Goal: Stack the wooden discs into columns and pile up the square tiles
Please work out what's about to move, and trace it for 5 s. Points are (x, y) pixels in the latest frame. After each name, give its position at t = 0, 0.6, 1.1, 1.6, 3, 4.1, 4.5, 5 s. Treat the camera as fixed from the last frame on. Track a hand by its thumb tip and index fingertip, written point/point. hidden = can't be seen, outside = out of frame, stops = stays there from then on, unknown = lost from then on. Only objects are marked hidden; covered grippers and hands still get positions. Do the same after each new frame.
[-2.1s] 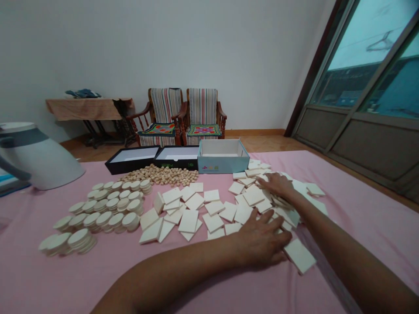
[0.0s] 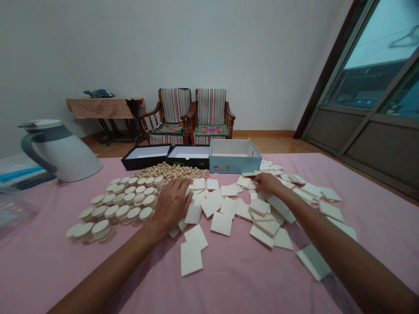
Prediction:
round wooden disc: hidden hidden hidden hidden (82, 224) (31, 238) (43, 241) (59, 241)
round wooden disc: hidden hidden hidden (234, 189) (212, 217) (203, 215) (194, 218) (146, 238)
left hand: (191, 193)/(192, 183) (209, 225)/(214, 220) (205, 222)/(211, 219) (201, 219)/(208, 210) (83, 231)/(86, 220) (40, 242)/(31, 233) (44, 247)/(51, 232) (58, 250)/(71, 230)
right hand: (259, 187)/(254, 184) (259, 188)/(255, 186) (249, 194)/(252, 188) (234, 193)/(236, 191) (206, 225)/(208, 211) (205, 230)/(203, 213) (188, 232)/(193, 211) (135, 251)/(142, 230)

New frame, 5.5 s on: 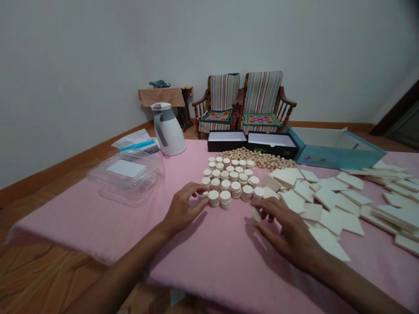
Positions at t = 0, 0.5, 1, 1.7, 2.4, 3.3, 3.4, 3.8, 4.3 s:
round wooden disc: (257, 215) (213, 204) (201, 191) (203, 187) stops
square wooden tile: hidden hidden hidden hidden hidden (344, 178) (344, 178) (346, 176) (295, 163)
left hand: (207, 200)/(209, 192) (216, 202)/(213, 200) (202, 187)/(199, 188) (197, 189)/(197, 187) (325, 231)/(331, 231) (316, 234)/(329, 233) (317, 234)/(331, 233) (336, 255)/(344, 239) (324, 238)/(337, 230)
right hand: (260, 222)/(251, 205) (238, 227)/(232, 212) (247, 219)/(242, 213) (248, 221)/(244, 216) (336, 195)/(330, 189) (349, 181)/(353, 177) (346, 181)/(352, 176) (346, 180)/(349, 173) (295, 165)/(293, 161)

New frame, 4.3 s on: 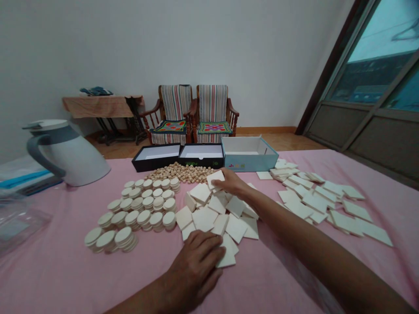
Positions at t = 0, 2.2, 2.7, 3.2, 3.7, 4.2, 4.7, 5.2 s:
bunch of square wooden tiles: hidden (290, 167) (290, 167) (290, 167) (290, 167) (288, 177) (286, 177) (290, 179)
left hand: (218, 268)/(230, 254) (255, 230)/(263, 213) (287, 214)/(287, 202) (290, 200)/(287, 191) (273, 177)/(270, 173) (273, 188)/(271, 179) (272, 175)/(266, 176) (283, 186)/(264, 177)
right hand: (213, 182)/(214, 177) (290, 166)/(288, 165) (306, 179)/(301, 177) (310, 181)/(305, 178) (272, 156)/(268, 154) (277, 171)/(273, 169) (284, 167)/(283, 159) (293, 171)/(288, 167)

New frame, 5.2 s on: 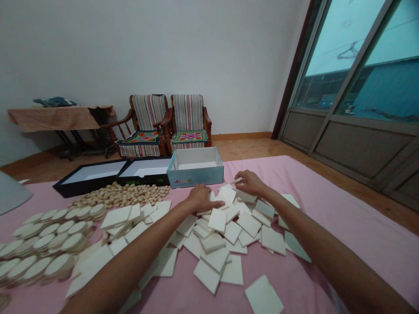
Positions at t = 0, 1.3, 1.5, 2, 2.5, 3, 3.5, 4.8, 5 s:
bunch of square wooden tiles: (227, 197) (219, 207) (220, 207) (216, 205) (181, 197) (165, 207) stops
left hand: (223, 205)/(211, 194) (213, 223)/(210, 203) (214, 225)/(209, 203) (208, 221)/(206, 201) (164, 208)/(169, 190) (141, 212)/(151, 193) (174, 311)/(192, 254) (208, 263)/(216, 244) (207, 249)/(210, 240)
right hand: (237, 187)/(234, 182) (218, 214)/(219, 207) (219, 217)/(218, 211) (213, 216)/(207, 204) (169, 205)/(170, 194) (154, 207)/(159, 196) (221, 234)/(212, 212) (221, 219)/(218, 213) (247, 211)/(244, 205)

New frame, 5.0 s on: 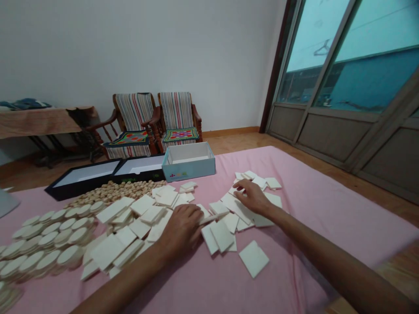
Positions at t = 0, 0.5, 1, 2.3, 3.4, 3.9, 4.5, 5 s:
bunch of square wooden tiles: (258, 183) (258, 183) (255, 186) (253, 187) (256, 188) (240, 177) (161, 197) (161, 197)
left hand: (203, 225)/(206, 219) (226, 195)/(224, 186) (257, 201)/(239, 181) unknown
right hand: (236, 193)/(233, 189) (271, 190)/(267, 175) (268, 189)/(267, 177) (258, 195)/(253, 185) (260, 202)/(252, 182) (243, 187)/(239, 181) (177, 189)/(176, 177) (250, 188)/(241, 169)

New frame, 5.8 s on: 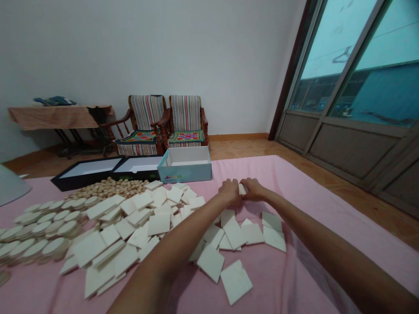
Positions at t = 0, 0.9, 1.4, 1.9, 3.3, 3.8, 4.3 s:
handful of square wooden tiles: (272, 230) (272, 230) (269, 231) (263, 216) (205, 213) (202, 222) (199, 224)
left hand: (241, 205)/(236, 186) (200, 238)/(210, 214) (239, 257)/(240, 232) (235, 252)/(236, 226) (204, 281)/(205, 255) (202, 279)/(204, 259) (174, 228)/(173, 217)
right hand: (241, 198)/(240, 186) (233, 210)/(228, 200) (281, 252)/(259, 221) (264, 230)/(254, 198) (210, 236)/(197, 206) (218, 256)/(198, 207) (214, 255)/(205, 206)

